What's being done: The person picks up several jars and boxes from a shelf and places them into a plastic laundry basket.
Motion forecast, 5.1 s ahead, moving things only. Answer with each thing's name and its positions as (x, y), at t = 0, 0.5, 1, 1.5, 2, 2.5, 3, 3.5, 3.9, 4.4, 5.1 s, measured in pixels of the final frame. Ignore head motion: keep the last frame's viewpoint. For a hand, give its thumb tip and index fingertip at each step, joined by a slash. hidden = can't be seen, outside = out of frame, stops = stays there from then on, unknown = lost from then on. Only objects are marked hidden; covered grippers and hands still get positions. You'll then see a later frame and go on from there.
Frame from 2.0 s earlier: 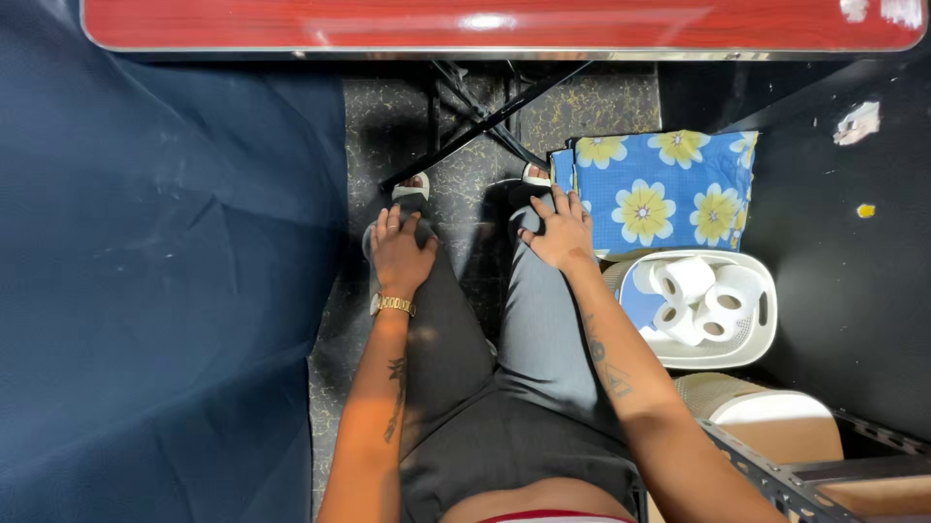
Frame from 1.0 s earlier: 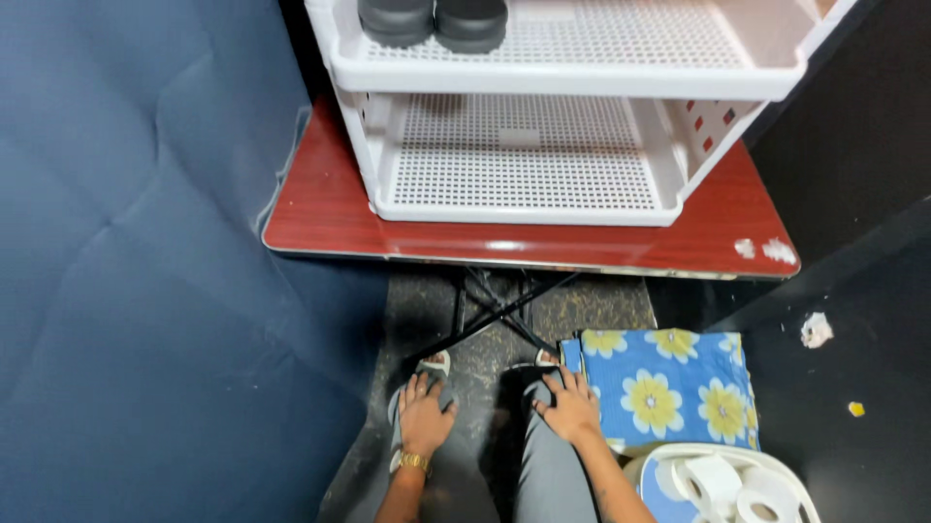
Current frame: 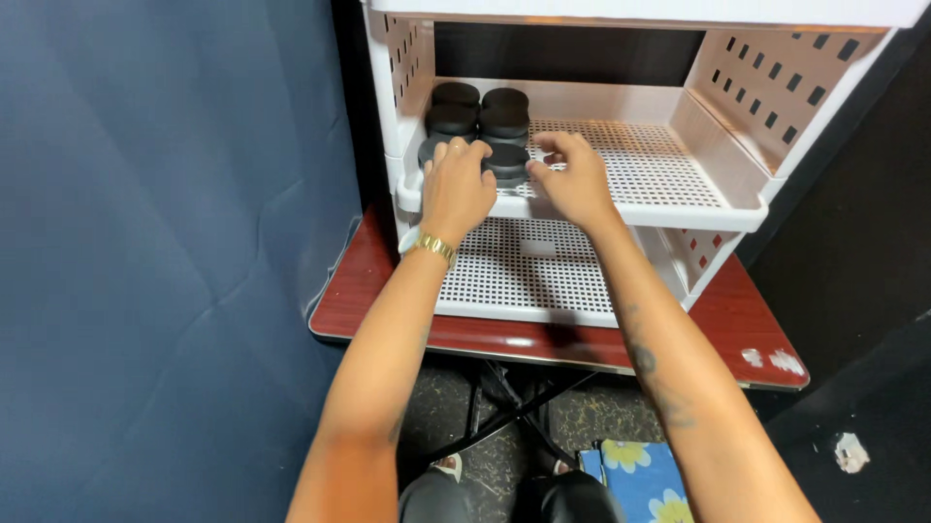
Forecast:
round black jar: (505, 161) (505, 161) (520, 156) (544, 276) (516, 522) outside outside outside outside outside outside
left hand: (486, 173)/(487, 154) (525, 180)/(490, 131) (541, 187)/(510, 119) (561, 315)/(517, 217) (506, 503)/(504, 489) (503, 518)/(505, 508) outside/(497, 513) (605, 513)/(604, 476) outside outside outside
right hand: (530, 164)/(536, 139) (510, 117)/(522, 139) (534, 129)/(540, 146) (547, 260)/(546, 234) (523, 506)/(522, 491) outside/(510, 516) (511, 520)/(509, 513) outside/(609, 487) outside outside outside

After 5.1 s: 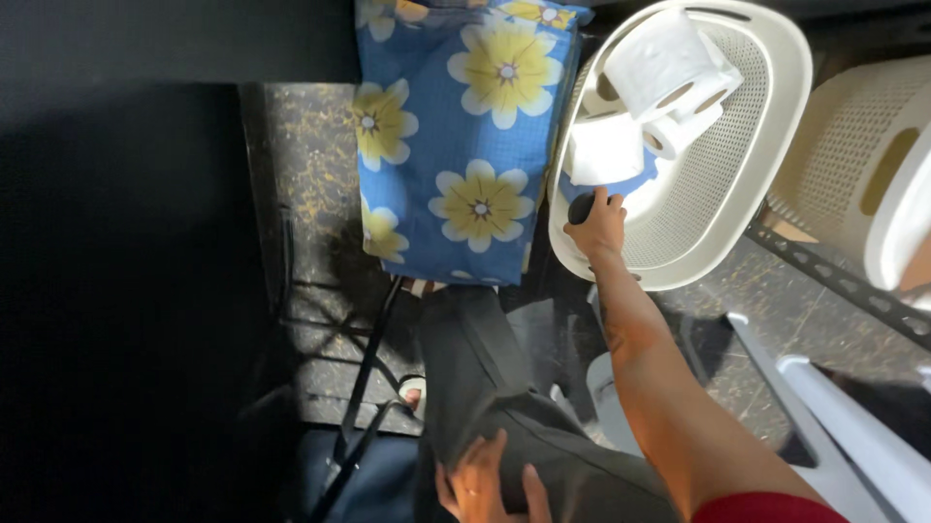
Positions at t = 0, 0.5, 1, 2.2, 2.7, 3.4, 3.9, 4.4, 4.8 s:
round black jar: (583, 209) (567, 184) (566, 195) outside stops
white plastic laundry basket with toilet rolls: (679, 144) (679, 144) (679, 144) (679, 144) (631, 167) (660, 261) outside outside outside
right hand: (567, 227)/(597, 193) (566, 200)/(587, 187) (564, 199)/(588, 192) (623, 304)/(622, 297) (585, 262)/(577, 261) (798, 399)/(786, 363) outside outside outside

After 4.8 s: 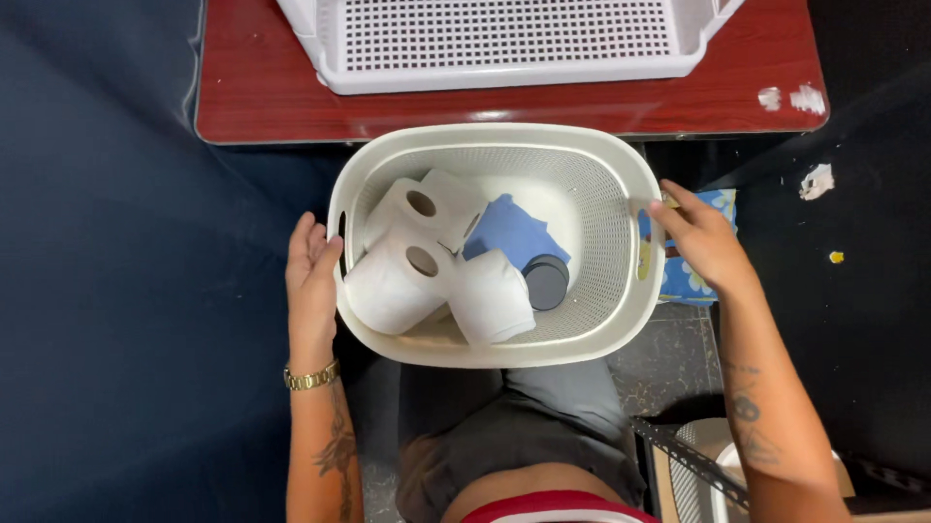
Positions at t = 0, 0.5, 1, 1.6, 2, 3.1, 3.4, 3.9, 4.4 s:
round black jar: hidden outside outside outside (537, 77) (549, 299) (548, 305) (559, 316) (551, 312)
left hand: (337, 239)/(306, 216) outside outside outside (534, 67)/(507, 21) (546, 303)/(534, 282) (541, 315)/(530, 270) (565, 277)/(548, 242) (551, 289)/(550, 266)
right hand: (648, 199)/(662, 187) outside outside outside (573, 79)/(561, 9) (566, 302)/(540, 272) (566, 312)/(548, 280) (570, 319)/(555, 286) (552, 312)/(534, 275)

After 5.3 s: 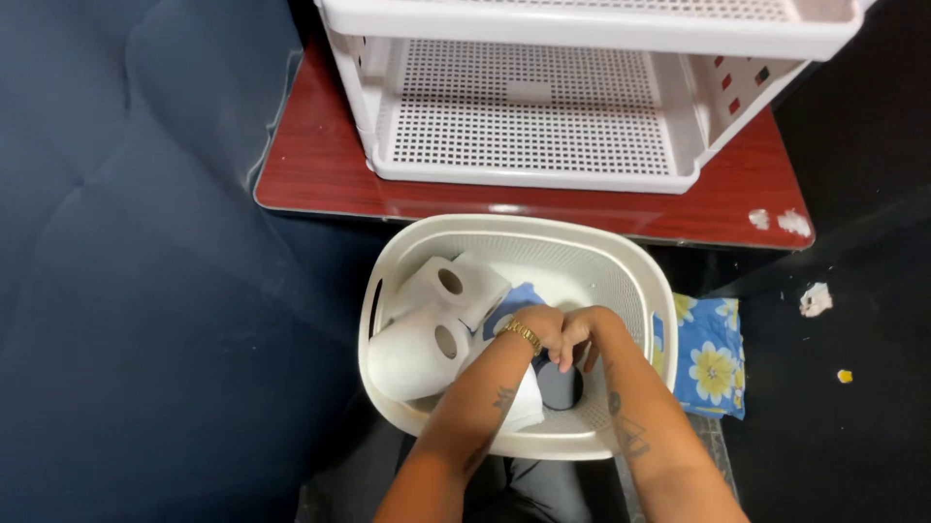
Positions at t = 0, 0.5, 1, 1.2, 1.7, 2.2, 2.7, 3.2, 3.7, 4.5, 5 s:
left hand: (546, 366)/(551, 340) (559, 373)/(551, 344) (554, 368)/(550, 343) (549, 372)/(547, 346) (548, 352)/(547, 336) (541, 351)/(532, 355) (539, 336)/(530, 342) (550, 341)/(543, 343) (550, 348)/(543, 346) outside outside
right hand: (564, 380)/(550, 347) (567, 363)/(553, 331) (560, 373)/(548, 343) (556, 382)/(545, 351) (568, 397)/(549, 360) (564, 391)/(546, 366) (569, 394)/(555, 370) (576, 388)/(564, 364) (573, 376)/(557, 350) outside outside

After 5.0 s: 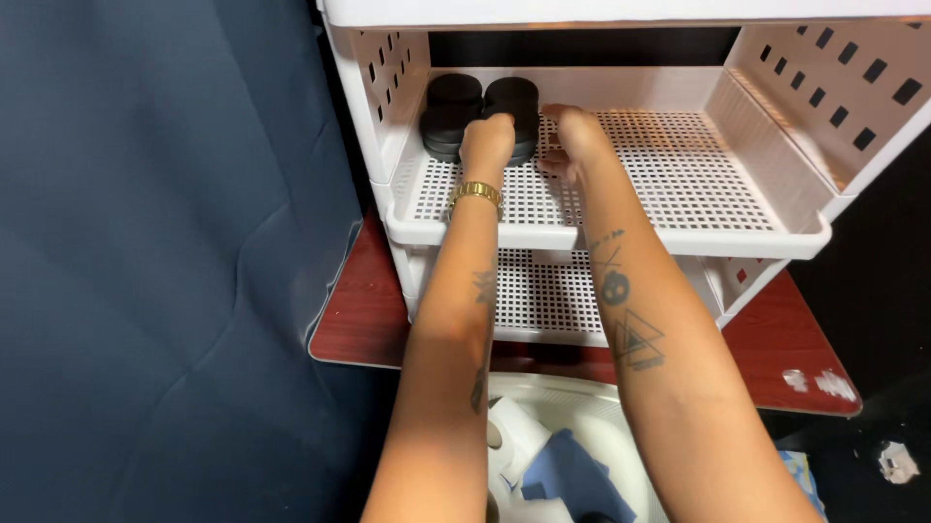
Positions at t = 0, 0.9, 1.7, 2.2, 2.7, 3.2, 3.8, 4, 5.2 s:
round black jar: (516, 126) (516, 137) (604, 224) (618, 459) (603, 486) (616, 499) outside outside outside
left hand: (510, 120)/(492, 128) (506, 132)/(495, 149) (569, 229)/(563, 195) (604, 445)/(589, 417) (589, 476)/(571, 473) (585, 489)/(578, 498) outside outside (567, 483)/(568, 455)
right hand: (540, 100)/(564, 114) (527, 122)/(543, 118) (611, 236)/(610, 184) (627, 462)/(626, 418) (617, 479)/(601, 451) (622, 485)/(598, 470) outside outside (578, 497)/(570, 484)

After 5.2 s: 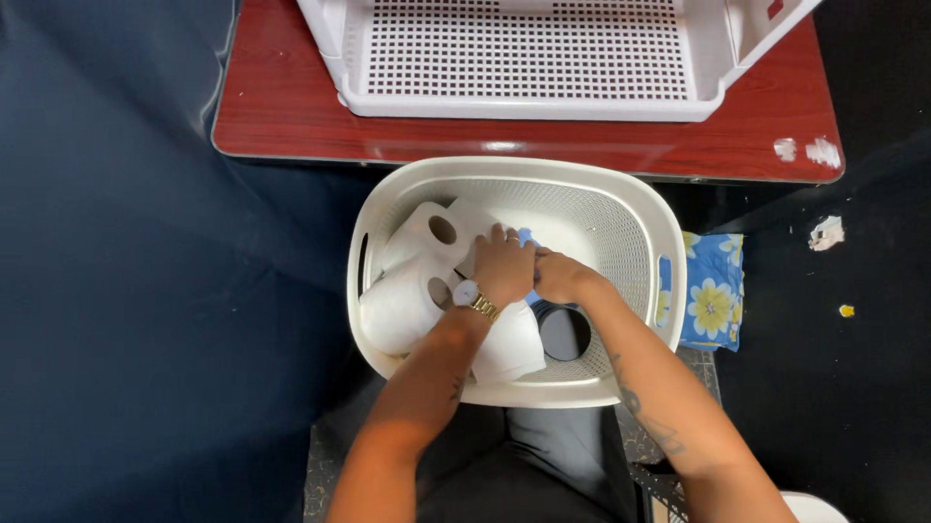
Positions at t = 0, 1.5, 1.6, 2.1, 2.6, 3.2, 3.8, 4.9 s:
round black jar: outside outside outside outside outside (614, 156) (567, 316) (561, 344)
left hand: (525, 268)/(527, 244) outside outside outside outside (581, 164)/(581, 115) (553, 307)/(554, 282) (550, 327)/(538, 322)
right hand: (535, 280)/(528, 271) outside outside outside outside (620, 152)/(629, 116) (564, 293)/(564, 286) (563, 351)/(560, 319)

